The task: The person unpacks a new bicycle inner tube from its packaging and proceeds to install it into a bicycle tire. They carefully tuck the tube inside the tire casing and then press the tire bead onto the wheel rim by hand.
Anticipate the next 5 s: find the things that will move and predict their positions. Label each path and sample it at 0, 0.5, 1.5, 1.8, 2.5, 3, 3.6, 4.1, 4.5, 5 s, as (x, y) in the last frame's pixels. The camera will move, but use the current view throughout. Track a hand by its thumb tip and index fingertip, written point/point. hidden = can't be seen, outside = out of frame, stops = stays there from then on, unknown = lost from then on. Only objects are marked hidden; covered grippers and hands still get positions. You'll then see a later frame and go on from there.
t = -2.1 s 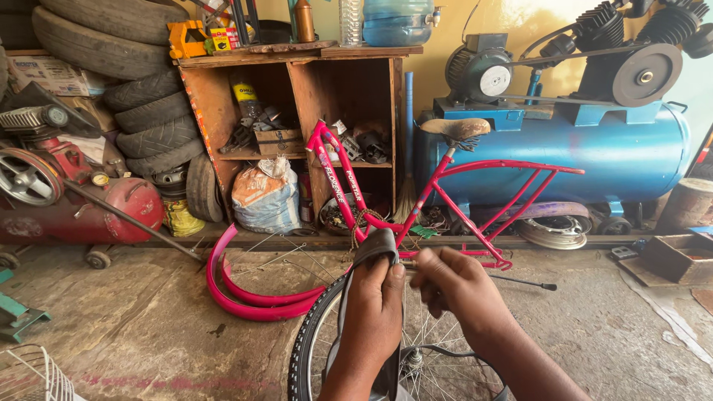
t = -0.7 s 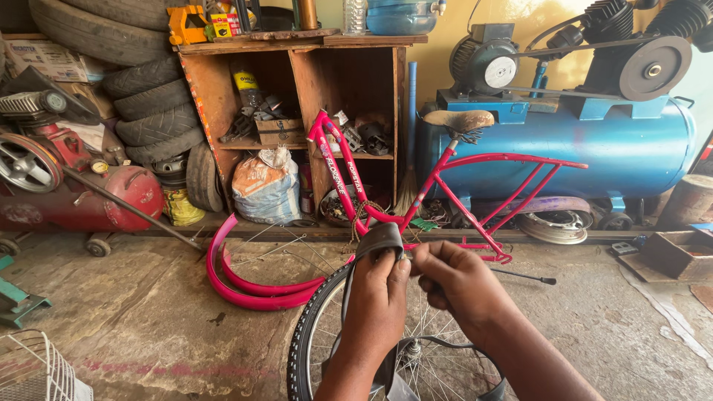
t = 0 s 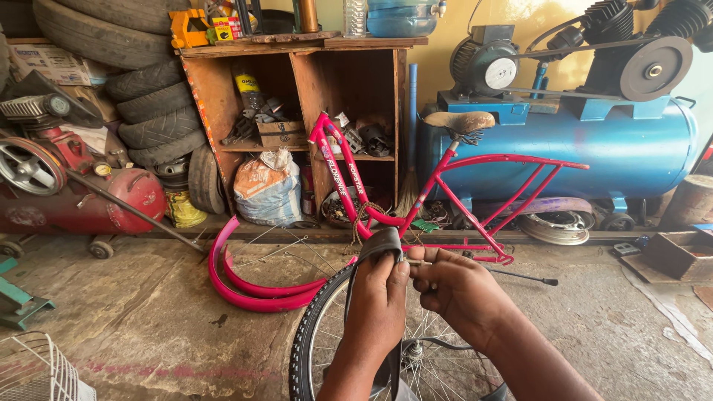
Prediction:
black rubber inner tube: (381, 244) (371, 241) (398, 249) (477, 270) (524, 318) (513, 307) (441, 274) (405, 215) (403, 181) (489, 37)
left hand: (405, 265)/(402, 250) (392, 259)/(384, 238) (414, 274)/(407, 264) (511, 304)/(496, 282) (554, 350)/(538, 329) (550, 343)/(529, 318) (395, 282)/(379, 273) (313, 220)/(272, 232) (320, 193)/(324, 214) (291, 118)/(304, 80)
right hand: (421, 264)/(411, 255) (434, 255)/(424, 255) (521, 224)/(514, 227) outside outside outside/(611, 400) (462, 267)/(447, 272) (452, 239)/(420, 187) (505, 175)/(463, 128) outside

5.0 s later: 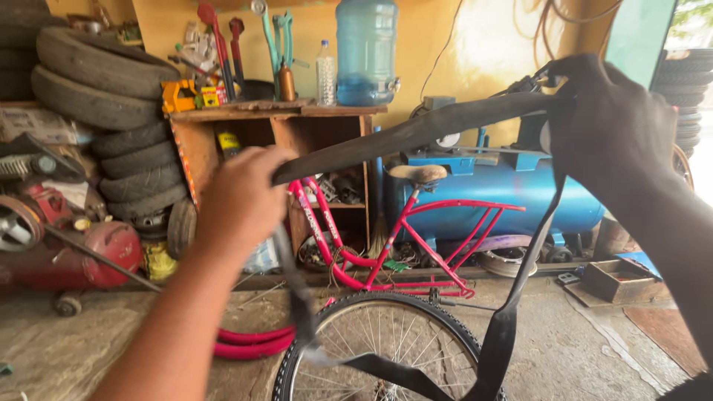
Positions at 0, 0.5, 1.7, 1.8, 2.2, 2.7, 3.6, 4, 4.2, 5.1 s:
black rubber inner tube: (418, 131) (405, 132) (392, 188) (388, 190) (391, 201) (396, 217) (342, 328) (367, 301) stops
left hand: (282, 184)/(293, 157) (203, 147)/(204, 120) (139, 243)/(103, 235) (136, 251)/(103, 244) (147, 200)/(163, 202) (171, 248)/(154, 224) (217, 327)/(230, 344) (274, 349)/(257, 370) (329, 393)/(314, 382) outside
right hand: (556, 111)/(559, 85) (614, 137)/(627, 132) unknown

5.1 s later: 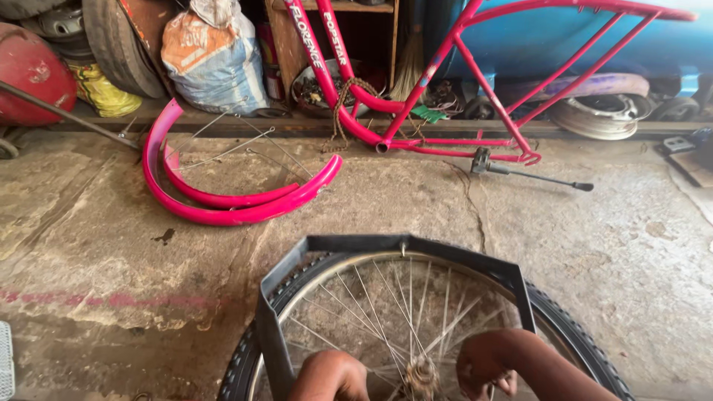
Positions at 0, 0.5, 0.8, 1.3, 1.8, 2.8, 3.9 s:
black rubber inner tube: (401, 242) (405, 248) (399, 252) (406, 254) (404, 244) (417, 237) (422, 238)
spoked bicycle wheel with knobby black tire: (419, 362) (419, 362) (419, 362) (418, 358) (418, 344) (424, 343) (430, 352)
left hand: (365, 394)/(343, 392) (398, 293)/(388, 290) (407, 287)/(391, 267) (406, 287)/(381, 254) (420, 290)/(389, 241) (423, 241)/(401, 236) (419, 264)/(419, 249)
right hand: (477, 389)/(469, 391) (431, 271)/(429, 248) (417, 267)/(413, 239) (430, 257)/(427, 250) (434, 257)/(429, 242) (436, 241)/(435, 230) (441, 241)/(445, 231)

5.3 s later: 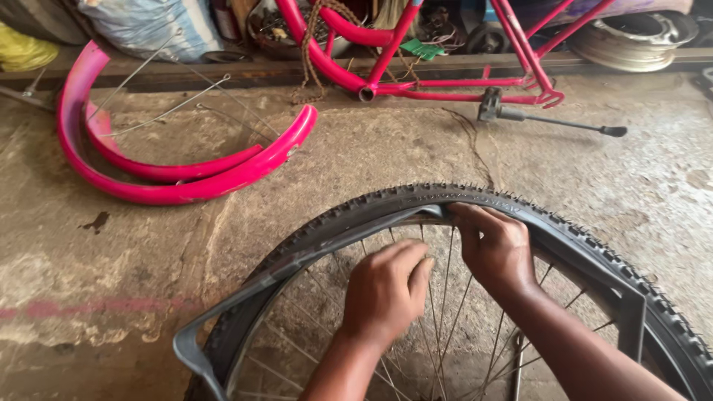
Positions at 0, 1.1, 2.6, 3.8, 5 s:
black rubber inner tube: (407, 215) (416, 212) (423, 205) (471, 215) (445, 186)
spoked bicycle wheel with knobby black tire: (435, 345) (441, 351) (439, 350) (431, 353) (454, 320)
left hand: (433, 256)/(423, 234) (425, 262)/(410, 225) (444, 267)/(411, 200) (407, 245)/(403, 227) (384, 197)/(346, 146)
right hand: (459, 214)/(450, 203) (456, 216)/(451, 203) (446, 219)/(438, 197) (424, 224)/(416, 206) (417, 280)/(407, 275)

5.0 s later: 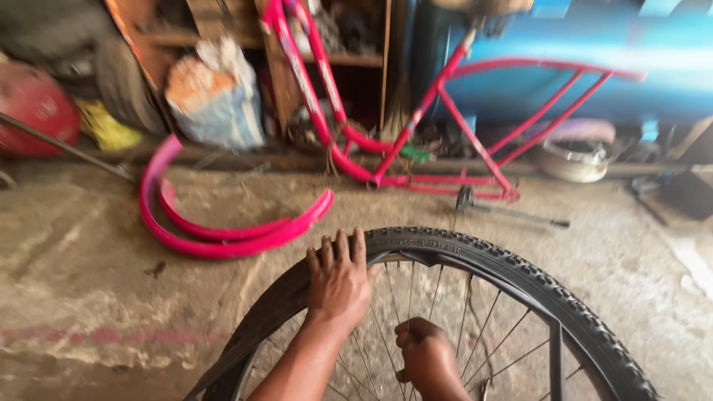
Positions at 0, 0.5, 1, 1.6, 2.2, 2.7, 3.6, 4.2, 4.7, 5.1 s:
black rubber inner tube: (423, 257) (541, 138) (585, 164) outside (709, 232) outside (557, 235) (450, 181) (422, 172) (415, 172)
spoked bicycle wheel with knobby black tire: (429, 362) (446, 310) (467, 320) (608, 389) (564, 365) (638, 398) outside (440, 321) (429, 322) (429, 326)
left hand: (379, 262)/(355, 224) (437, 153)/(391, 64) (484, 163)/(464, 78) (666, 179)/outside (594, 166)/(627, 102) (648, 184)/outside (472, 219)/(360, 128) (372, 201)/(352, 133) (360, 199)/(348, 125) (356, 202)/(353, 131)
right hand: (404, 332)/(396, 329) (429, 226)/(418, 223) (499, 201)/(486, 199) outside outside outside (427, 225)/(427, 225) (375, 208)/(370, 195) (361, 193)/(370, 178) (358, 194)/(367, 180)

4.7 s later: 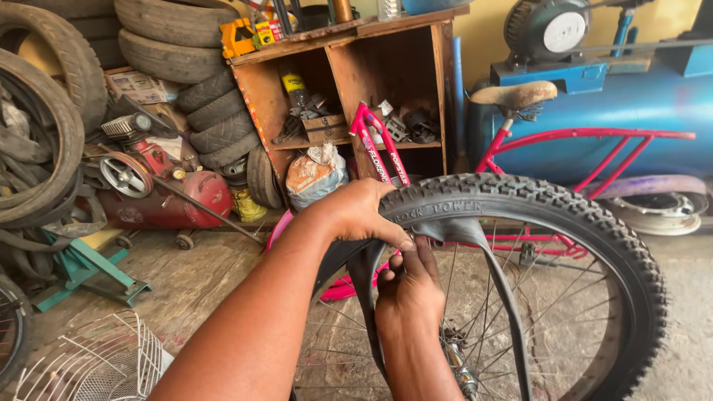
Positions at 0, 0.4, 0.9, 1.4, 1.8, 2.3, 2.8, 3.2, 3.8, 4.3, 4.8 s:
black rubber inner tube: (451, 231) (445, 231) (449, 234) (449, 232) (450, 230) (449, 230) (451, 230) (449, 230) (448, 232) (385, 257) (407, 255)
left hand: (403, 247)/(399, 203) (400, 249)/(402, 206) (402, 254)/(401, 206) (416, 235)/(392, 194) (418, 224)/(398, 204) (421, 217)/(395, 201) (423, 217)/(394, 199) (423, 216)/(394, 192) (423, 219)/(398, 192) (381, 284)/(339, 217) (367, 290)/(339, 218)
right hand: (411, 245)/(420, 236) (407, 246)/(416, 237) (419, 245)/(405, 243) (410, 251)/(402, 245) (407, 251)/(402, 240) (401, 261)/(402, 242) (401, 260)/(402, 240) (404, 259)/(403, 242) (407, 258)/(406, 243) (429, 248)/(428, 227) (414, 261)/(410, 240)

